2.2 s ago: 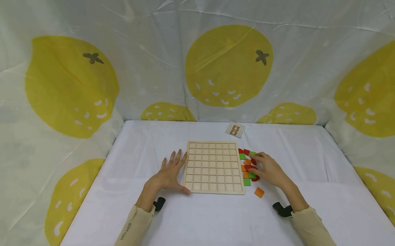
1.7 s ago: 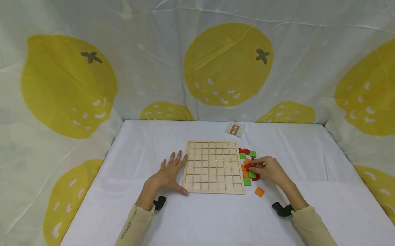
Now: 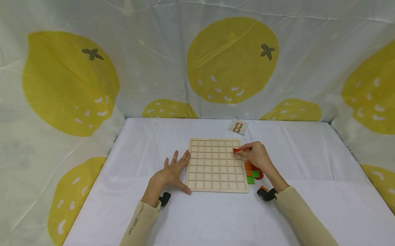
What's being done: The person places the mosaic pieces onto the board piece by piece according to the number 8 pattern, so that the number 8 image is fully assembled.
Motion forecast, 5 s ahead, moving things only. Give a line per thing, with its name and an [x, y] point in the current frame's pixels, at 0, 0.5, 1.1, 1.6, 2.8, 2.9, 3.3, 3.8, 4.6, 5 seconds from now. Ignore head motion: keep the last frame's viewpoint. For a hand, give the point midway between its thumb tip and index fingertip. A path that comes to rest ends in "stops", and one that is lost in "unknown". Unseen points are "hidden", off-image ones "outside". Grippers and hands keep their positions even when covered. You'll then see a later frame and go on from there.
red quarter-circle tile: [236, 150] [225, 148] stops
right hand: [231, 153] [221, 150] [219, 150] [218, 150] [252, 154] stops

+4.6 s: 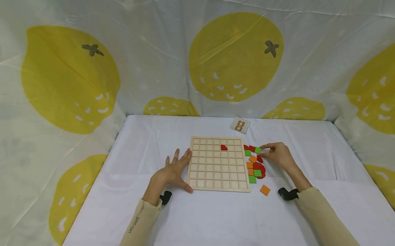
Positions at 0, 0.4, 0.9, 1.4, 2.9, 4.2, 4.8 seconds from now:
green square tile: [258, 150] [258, 150] [257, 147] [238, 150] [224, 154] stops
right hand: [255, 152] [255, 151] [254, 149] [233, 152] [220, 154] [249, 160] [248, 158]

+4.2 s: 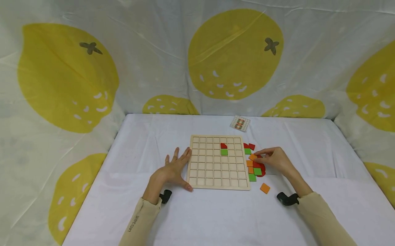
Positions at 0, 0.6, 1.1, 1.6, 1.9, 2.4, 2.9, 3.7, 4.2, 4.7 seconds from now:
orange square tile: [253, 157] [252, 157] [251, 156] [251, 155] [250, 154] [250, 152] [236, 148] [218, 147] stops
right hand: [249, 158] [248, 157] [248, 157] [248, 156] [248, 156] [247, 153] [232, 149] [214, 147] stops

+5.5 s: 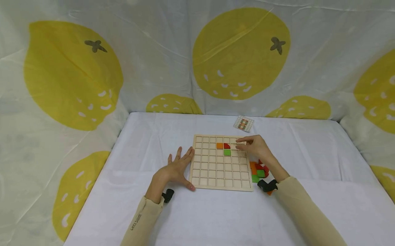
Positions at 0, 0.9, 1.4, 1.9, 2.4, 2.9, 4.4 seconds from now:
red quarter-circle tile: [256, 146] [256, 146] [257, 148] [257, 150] [257, 150] [237, 144] [213, 146]
right hand: [230, 145] [254, 148] [253, 151] [252, 150] [254, 150] [233, 145] [209, 147]

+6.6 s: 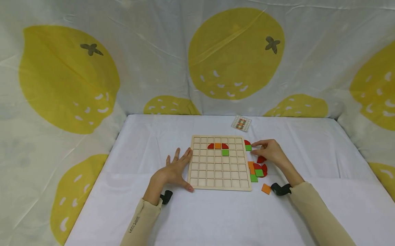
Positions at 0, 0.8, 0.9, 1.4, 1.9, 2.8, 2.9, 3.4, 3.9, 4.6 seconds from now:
red quarter-circle tile: [247, 143] [247, 143] [247, 143] [247, 143] [247, 143] [248, 143] [249, 143] [251, 144] [254, 146] [254, 147]

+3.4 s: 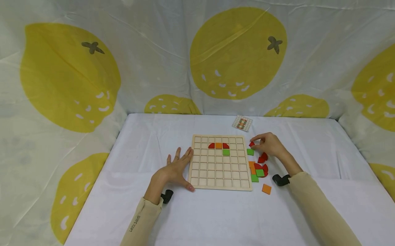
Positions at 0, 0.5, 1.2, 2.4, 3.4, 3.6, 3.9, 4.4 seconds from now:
red quarter-circle tile: [252, 144] [255, 146] [255, 147] [257, 147] [229, 160] [229, 159] stops
right hand: [246, 145] [250, 148] [250, 148] [253, 149] [226, 161] [225, 161] [223, 160] [220, 160]

